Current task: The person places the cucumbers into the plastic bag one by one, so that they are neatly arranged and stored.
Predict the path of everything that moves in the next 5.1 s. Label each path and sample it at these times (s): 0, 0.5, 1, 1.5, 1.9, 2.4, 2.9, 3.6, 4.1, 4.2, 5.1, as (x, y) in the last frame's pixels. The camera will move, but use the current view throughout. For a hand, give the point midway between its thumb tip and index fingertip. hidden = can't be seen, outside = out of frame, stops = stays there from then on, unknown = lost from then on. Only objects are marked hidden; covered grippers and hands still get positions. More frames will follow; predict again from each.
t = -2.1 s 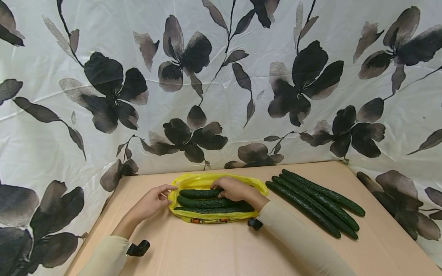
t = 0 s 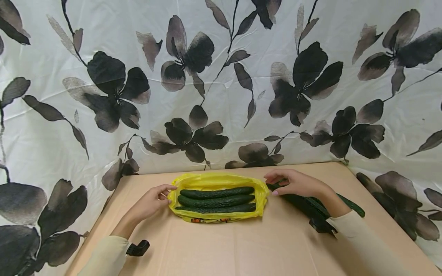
dark green cucumber: (305, 207) (305, 207) (305, 207) (305, 207) (305, 207) (304, 205) (302, 207) (303, 206) (300, 197) (299, 195) (280, 181)
right hand: (268, 186) (292, 190) (303, 201) (305, 205) (304, 204) (300, 201) (295, 206) (296, 206) (299, 197) (298, 196) (281, 182)

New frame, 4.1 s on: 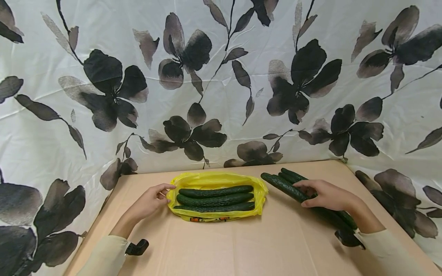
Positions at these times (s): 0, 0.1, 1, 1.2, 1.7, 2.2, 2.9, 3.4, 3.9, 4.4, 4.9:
dark green cucumber: (298, 195) (297, 194) (277, 180) (270, 179) (246, 178) (224, 176) (207, 182) (211, 182) stops
right hand: (297, 196) (296, 194) (279, 181) (272, 180) (250, 179) (231, 177) (210, 183) stops

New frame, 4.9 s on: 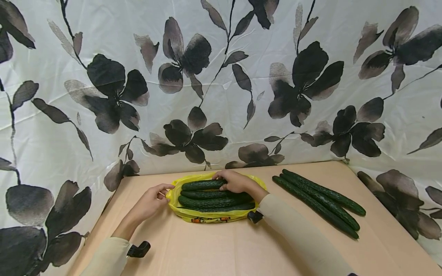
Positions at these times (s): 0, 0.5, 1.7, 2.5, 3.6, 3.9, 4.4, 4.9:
right hand: (213, 185) (213, 185) (217, 179) (243, 183) (296, 198) (303, 199) (313, 200) (316, 202)

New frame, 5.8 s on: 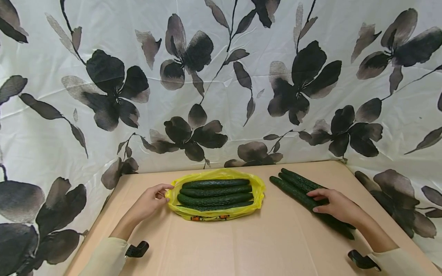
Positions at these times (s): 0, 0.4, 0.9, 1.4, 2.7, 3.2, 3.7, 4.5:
long dark green cucumber: (313, 205) (311, 204) (310, 206) (308, 205) (293, 186) (275, 183) (258, 178) (241, 175)
right hand: (309, 204) (306, 203) (302, 204) (303, 203) (289, 185) (275, 183) (260, 179) (243, 176)

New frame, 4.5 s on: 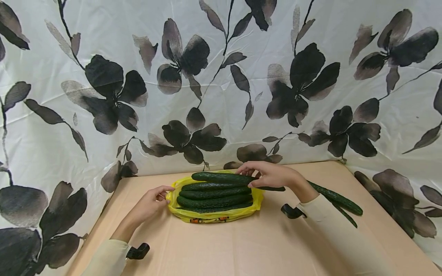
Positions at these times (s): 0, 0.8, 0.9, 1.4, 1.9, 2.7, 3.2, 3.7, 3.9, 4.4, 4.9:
long dark green cucumber: (238, 180) (206, 191) (205, 192) (207, 200) (211, 203) (212, 206) stops
right hand: (241, 180) (211, 191) (209, 191) (209, 198) (212, 202) (213, 206) (213, 207) (219, 202) (226, 194) (255, 184) (283, 190)

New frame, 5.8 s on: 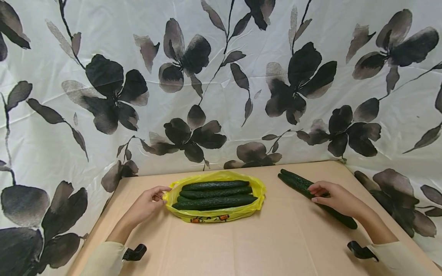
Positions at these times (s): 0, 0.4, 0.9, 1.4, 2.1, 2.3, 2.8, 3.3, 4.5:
dark green cucumber: (318, 200) (318, 200) (317, 200) (318, 200) (317, 199) (316, 200) (313, 200) (306, 192) (265, 176)
right hand: (310, 196) (316, 196) (317, 197) (317, 199) (314, 200) (314, 201) (312, 201) (305, 195) (267, 178)

